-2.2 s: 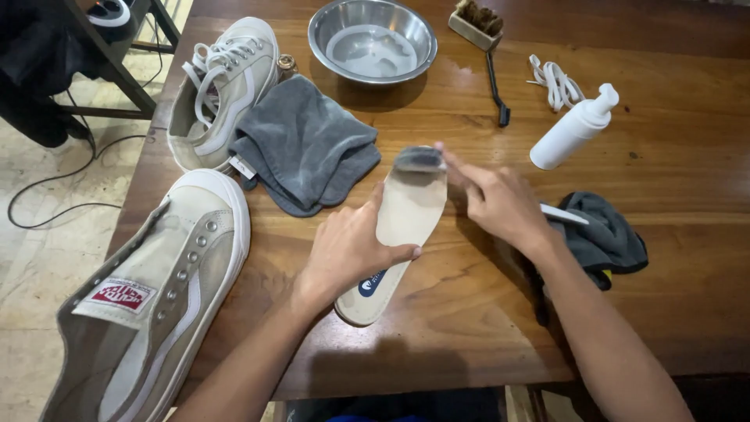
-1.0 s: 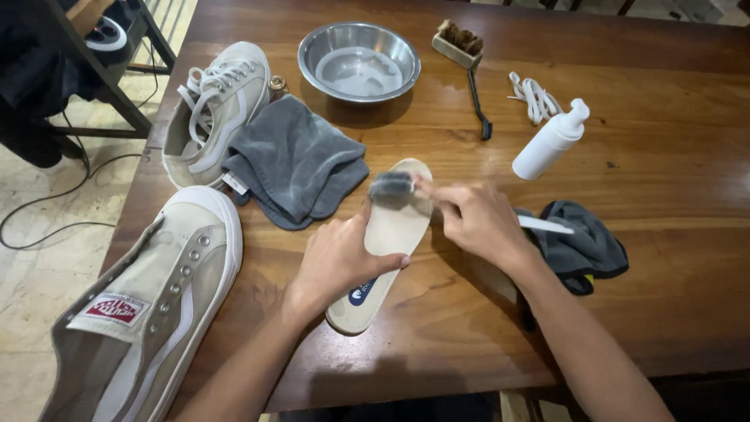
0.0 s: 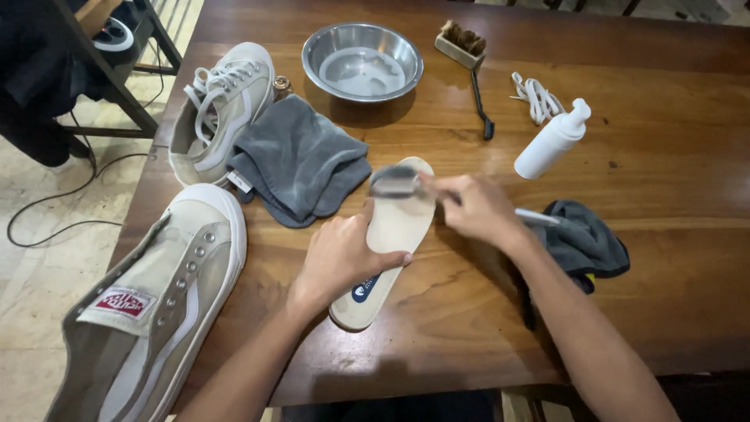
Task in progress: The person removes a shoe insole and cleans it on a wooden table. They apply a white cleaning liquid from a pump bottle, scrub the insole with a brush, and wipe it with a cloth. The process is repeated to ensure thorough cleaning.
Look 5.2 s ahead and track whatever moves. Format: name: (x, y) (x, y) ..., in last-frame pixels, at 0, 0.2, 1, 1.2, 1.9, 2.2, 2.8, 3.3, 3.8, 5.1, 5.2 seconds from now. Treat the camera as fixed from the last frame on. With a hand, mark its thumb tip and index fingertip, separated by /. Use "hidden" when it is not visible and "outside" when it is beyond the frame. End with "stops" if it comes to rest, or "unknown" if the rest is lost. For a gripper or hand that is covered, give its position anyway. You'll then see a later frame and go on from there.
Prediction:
white long-handled scrub brush: (463, 198) (480, 197) (491, 194) (482, 190) (484, 147) (456, 119) (452, 133) stops
white pump bottle: (551, 142) (551, 142) (551, 142) (551, 142) (551, 142) (551, 142) (551, 142) (573, 127) (462, 228) (434, 228) (433, 226)
left hand: (412, 258)/(372, 202) (413, 261)/(373, 201) (413, 261)/(374, 202) (413, 261)/(374, 202) (412, 260)/(374, 202) (412, 259)/(375, 201) (398, 232)/(370, 216) (378, 224)/(373, 183) (367, 219)/(366, 191) (394, 258)/(377, 213) (392, 258)/(375, 208)
right hand: (445, 201)/(427, 200) (460, 197)/(432, 195) (475, 196)/(447, 188) (469, 184)/(438, 169) (475, 137)/(464, 94) (443, 107)/(441, 100) (503, 98)/(524, 62) (544, 125)/(613, 74) (446, 251)/(414, 208) (431, 251)/(406, 213) (433, 250)/(408, 211)

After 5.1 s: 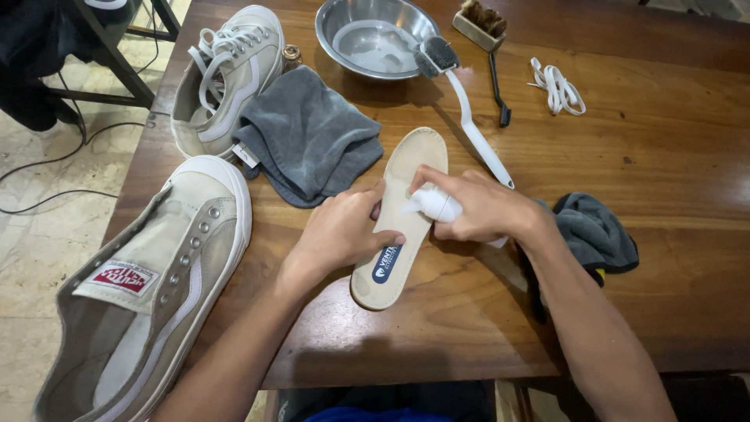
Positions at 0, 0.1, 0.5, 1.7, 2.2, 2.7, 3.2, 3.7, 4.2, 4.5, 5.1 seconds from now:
white pump bottle: (450, 209) (450, 207) (457, 209) (459, 184) (466, 168) (444, 203) (442, 222) (449, 223) (444, 204) (445, 185) (487, 185)
folded grey cloth: (308, 135) (308, 135) (308, 135) (329, 139) (322, 147) stops
grey and yellow cloth: (588, 236) (588, 236) (588, 236) (588, 236) (588, 236) (570, 239) (494, 248) (531, 211) (557, 247) (562, 240) (562, 240)
left hand: (399, 240)/(383, 193) (397, 240)/(381, 187) (368, 188)/(358, 147) (358, 162)/(349, 151) (457, 227)/(438, 160) (440, 242)/(415, 200) (409, 241)/(421, 209) (394, 228)/(416, 212) (427, 240)/(422, 190) (458, 245)/(431, 183) (389, 192)/(380, 178)
right hand: (438, 235)/(413, 194) (440, 234)/(416, 192) (444, 225)/(419, 171) (428, 203)/(428, 130) (431, 187)/(488, 107) (592, 224)/(595, 207) (493, 245)/(484, 206) (562, 175)/(602, 130) (559, 206)/(570, 155) (433, 248)/(479, 145) (516, 123)/(471, 176)

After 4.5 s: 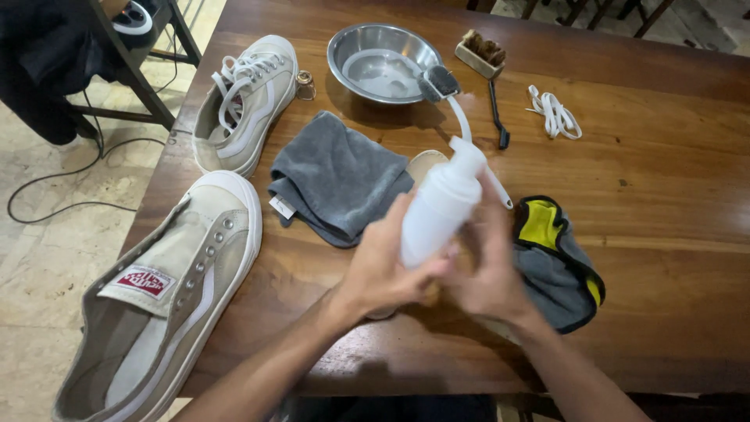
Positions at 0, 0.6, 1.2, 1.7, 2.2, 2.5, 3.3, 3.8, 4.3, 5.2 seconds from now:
white pump bottle: (441, 206) (485, 206) (454, 217) (449, 217) (458, 211) (441, 224) (463, 209) (448, 218) (459, 211) (506, 186)
left hand: (456, 262)/(431, 204) (392, 211)/(384, 198) (375, 217)/(376, 198) (373, 217)/(376, 199) (373, 216)/(375, 199) (374, 217)/(375, 199) (371, 218)/(378, 193) (373, 218)/(377, 208) (371, 219)/(374, 225) (374, 222)/(380, 215)
right hand: (432, 264)/(476, 169) (511, 150)/(470, 198) (419, 212)/(468, 239) (419, 213)/(465, 238) (430, 202)/(470, 228) (413, 220)/(461, 240) (432, 200)/(461, 216) (420, 209)/(462, 230) (431, 201)/(464, 226) (513, 155)/(497, 164)

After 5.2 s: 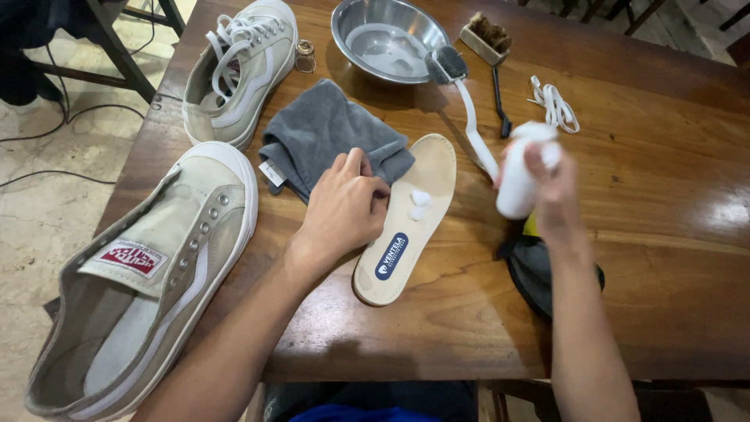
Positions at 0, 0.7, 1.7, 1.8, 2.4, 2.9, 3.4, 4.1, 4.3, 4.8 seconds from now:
white long-handled scrub brush: (471, 125) (471, 125) (508, 232) (498, 247) (487, 249) (481, 256) (491, 227) (517, 240) (490, 270) (490, 266)
white pump bottle: (521, 172) (583, 149) stops
left hand: (376, 205)/(381, 198) (405, 255)/(385, 205) (413, 274)/(388, 203) (415, 272)/(389, 203) (412, 265)/(388, 203) (412, 265)/(380, 201) (412, 267)/(386, 213) (410, 266)/(382, 220) (411, 267)/(377, 214) (411, 266)/(378, 210)
right hand: (527, 142)/(507, 150) (521, 135)/(543, 108) (517, 246)/(511, 221) (506, 255)/(495, 229) (494, 257)/(484, 233) (495, 267)/(482, 242) (497, 234)/(493, 208) (522, 251)/(519, 226) (504, 288)/(490, 261) (505, 283)/(494, 254)

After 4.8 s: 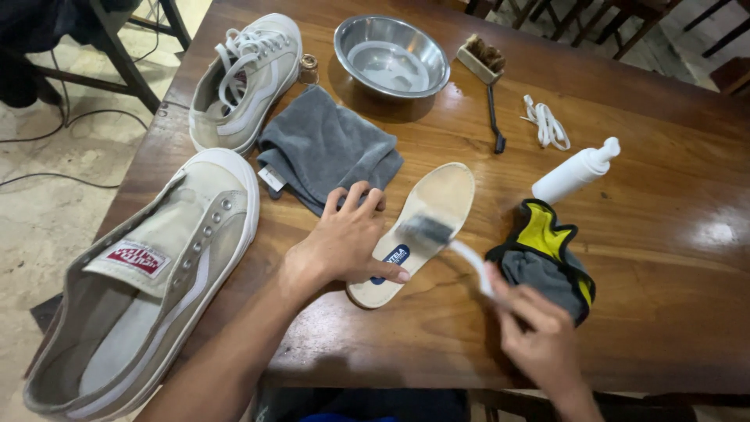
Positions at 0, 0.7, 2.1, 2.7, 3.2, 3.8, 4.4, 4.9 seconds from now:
white long-handled scrub brush: (486, 282) (475, 253) (507, 258) (477, 268) (487, 285) (507, 229) (475, 270) (504, 231)
left hand: (409, 281)/(376, 224) (409, 285)/(373, 241) (410, 282)/(379, 233) (409, 282)/(370, 242) (410, 279)/(370, 239) (412, 273)/(387, 236) (410, 235)/(412, 230) (404, 246)/(406, 224)
right hand: (500, 300)/(490, 271) (487, 268)/(473, 259) (514, 272)/(509, 246) (479, 277)/(471, 252) (492, 298)/(476, 278) (506, 238)/(506, 207) (484, 294)/(475, 254) (497, 231)/(495, 227)

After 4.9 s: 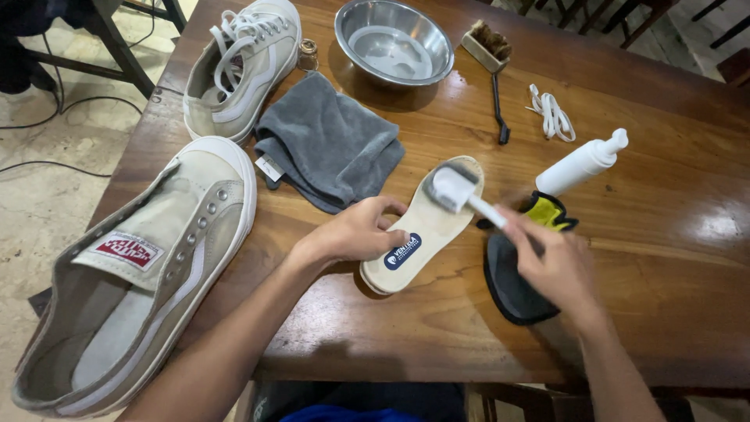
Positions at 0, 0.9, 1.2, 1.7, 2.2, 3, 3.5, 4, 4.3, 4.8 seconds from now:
white long-handled scrub brush: (511, 229) (537, 228) (542, 228) (506, 231) (509, 231) (519, 257) (510, 282) (534, 251) (516, 231) (495, 246)
left hand: (409, 244)/(411, 220) (408, 239)/(399, 200) (404, 239)/(397, 203) (404, 240)/(397, 198) (409, 239)/(399, 198) (406, 235)/(400, 201) (403, 231)/(400, 197) (406, 236)/(411, 210) stops
right hand: (504, 229)/(501, 224) (530, 222)/(533, 224) (536, 219)/(542, 217) (495, 231)/(499, 228) (498, 237)/(503, 224) (523, 274)/(514, 226) (501, 290)/(502, 256) (526, 258)/(528, 234) (508, 240)/(505, 214) (481, 255)/(479, 226)

